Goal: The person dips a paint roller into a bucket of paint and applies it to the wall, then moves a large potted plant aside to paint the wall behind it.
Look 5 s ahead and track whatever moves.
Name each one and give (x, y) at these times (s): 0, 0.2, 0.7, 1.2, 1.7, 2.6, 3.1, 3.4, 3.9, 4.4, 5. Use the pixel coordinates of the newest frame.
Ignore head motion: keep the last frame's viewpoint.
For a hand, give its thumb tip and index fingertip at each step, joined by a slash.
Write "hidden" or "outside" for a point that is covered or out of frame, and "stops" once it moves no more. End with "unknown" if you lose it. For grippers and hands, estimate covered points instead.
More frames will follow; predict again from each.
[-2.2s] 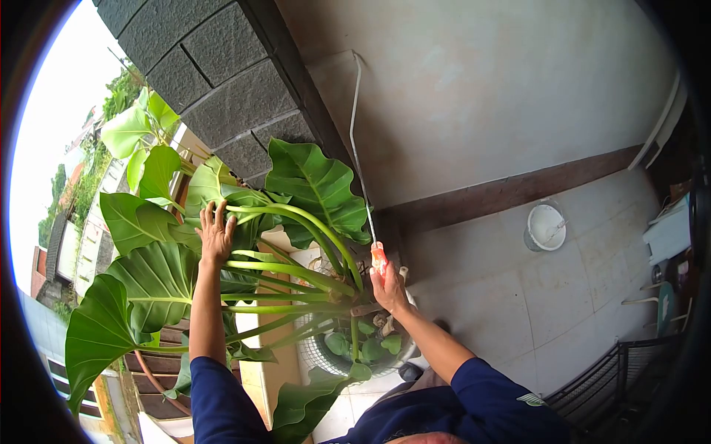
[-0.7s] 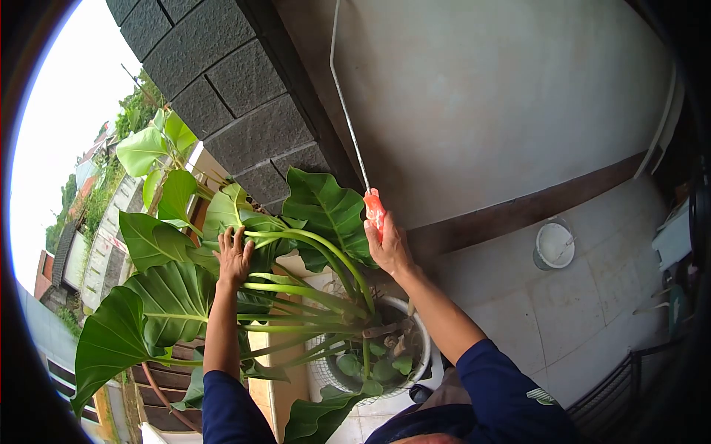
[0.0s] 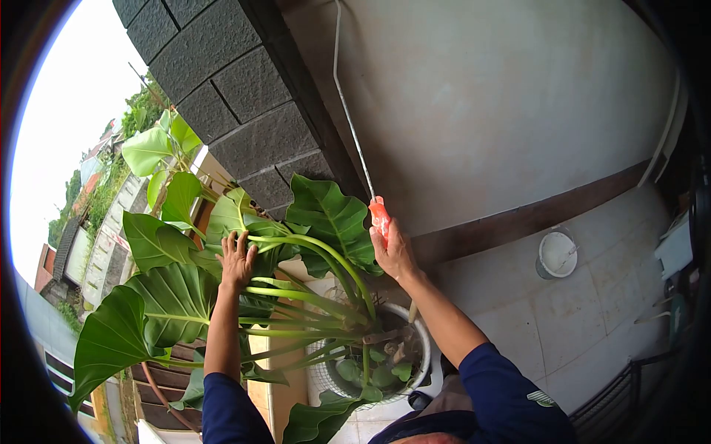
paint roller with orange handle: (378, 206) (387, 232) (372, 175) (350, 144) (355, 155) (333, 88) (316, 33) (326, 78) (302, 23) outside hidden
large-leaved potted plant: (274, 302) (272, 299) (273, 299) (270, 298) (270, 299) (269, 298) (267, 294) (267, 294) (266, 293) (264, 290) (264, 286)
right hand: (374, 229)/(384, 225) (382, 255)/(391, 248) (368, 200)/(380, 196) (343, 170)/(358, 167) (347, 179)/(358, 170) (327, 118)/(344, 117) (308, 62)/(327, 69) (317, 100)/(333, 99) (292, 49)/(313, 59) outside outside

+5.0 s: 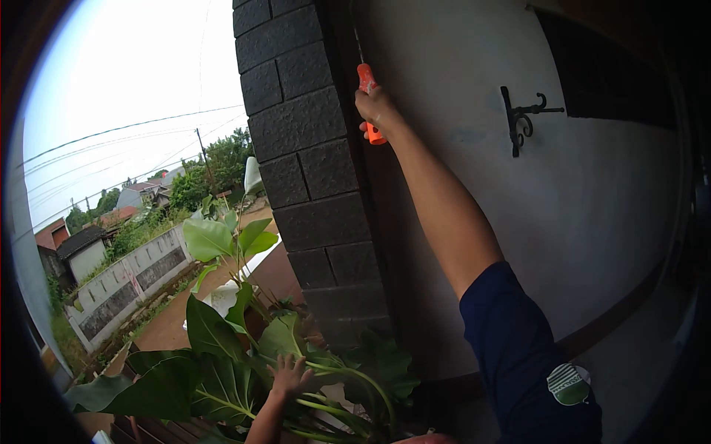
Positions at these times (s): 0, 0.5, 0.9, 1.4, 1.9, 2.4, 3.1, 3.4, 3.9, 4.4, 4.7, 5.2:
paint roller with orange handle: (364, 72) (365, 75) (348, 16) (367, 90) (376, 90) (383, 60) (407, 128) (387, 22) (426, 166) (420, 134) (399, 47) (445, 213)
right hand: (358, 92)/(361, 100) (358, 91)/(361, 100) (341, 28)/(348, 36) (361, 104)/(363, 111) (372, 108)/(376, 117) (381, 75)/(384, 88) (405, 148)/(408, 155) (385, 33)/(389, 47) (424, 184)/(430, 194) (419, 152)/(424, 164) (399, 60)/(402, 76) (442, 233)/(447, 239)

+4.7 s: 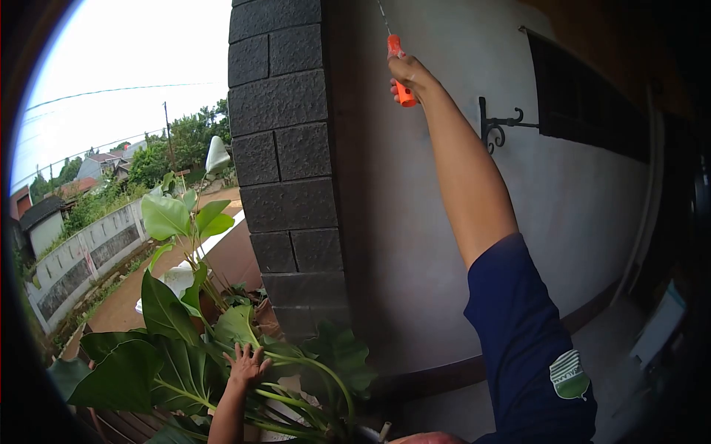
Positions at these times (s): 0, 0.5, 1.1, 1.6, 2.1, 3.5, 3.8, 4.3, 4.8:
paint roller with orange handle: (394, 43) (413, 209) (404, 118) (447, 87) (433, 230) (439, 112) (433, 34) (448, 160) (434, 78)
right hand: (392, 56)/(391, 72) (409, 227)/(412, 234) (401, 134)/(399, 150) (446, 102)/(448, 115) (427, 245)/(429, 252) (435, 128)/(436, 137) (434, 46)/(432, 58) (445, 176)/(446, 184) (431, 94)/(429, 106)

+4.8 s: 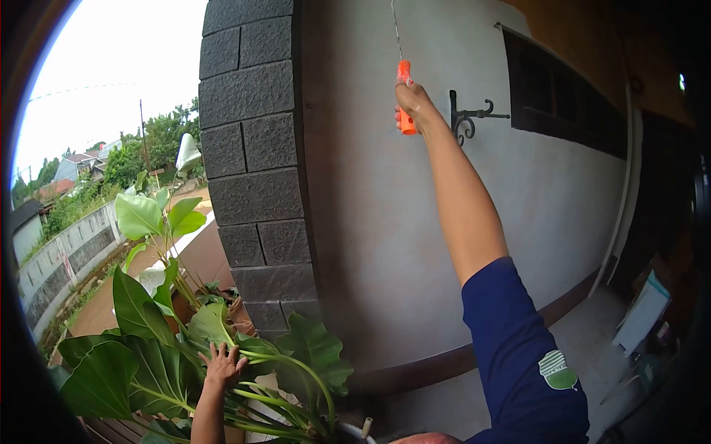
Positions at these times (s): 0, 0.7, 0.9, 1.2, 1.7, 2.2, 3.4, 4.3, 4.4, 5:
paint roller with orange handle: (403, 69) (425, 227) (428, 252) (433, 133) (387, 60) (383, 112) (348, 1) (353, 150) (351, 126) (332, 37)
right hand: (400, 84)/(397, 97) (422, 243)/(424, 248) (425, 265)/(427, 268) (432, 149)/(432, 156) (382, 75)/(384, 86) (379, 129)/(383, 139) (342, 20)/(343, 24) (348, 169)/(355, 175) (346, 143)/(354, 150) (323, 55)/(325, 62)

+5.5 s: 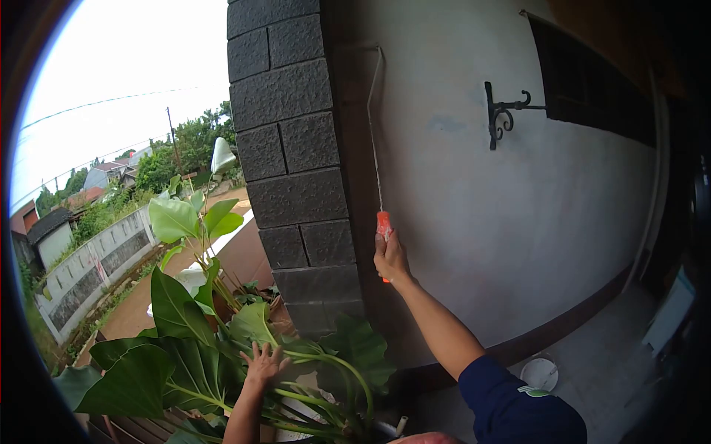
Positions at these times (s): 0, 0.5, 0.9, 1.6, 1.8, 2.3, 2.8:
paint roller with orange handle: (383, 220) (363, 30) (381, 119) (386, 184) (378, 87) (379, 90) (399, 281)
right hand: (377, 234)/(384, 235) (356, 44)/(357, 56) (375, 137)/(380, 144) (380, 203)/(387, 207) (373, 104)/(380, 110) (374, 109)/(379, 114) (394, 295)/(402, 292)

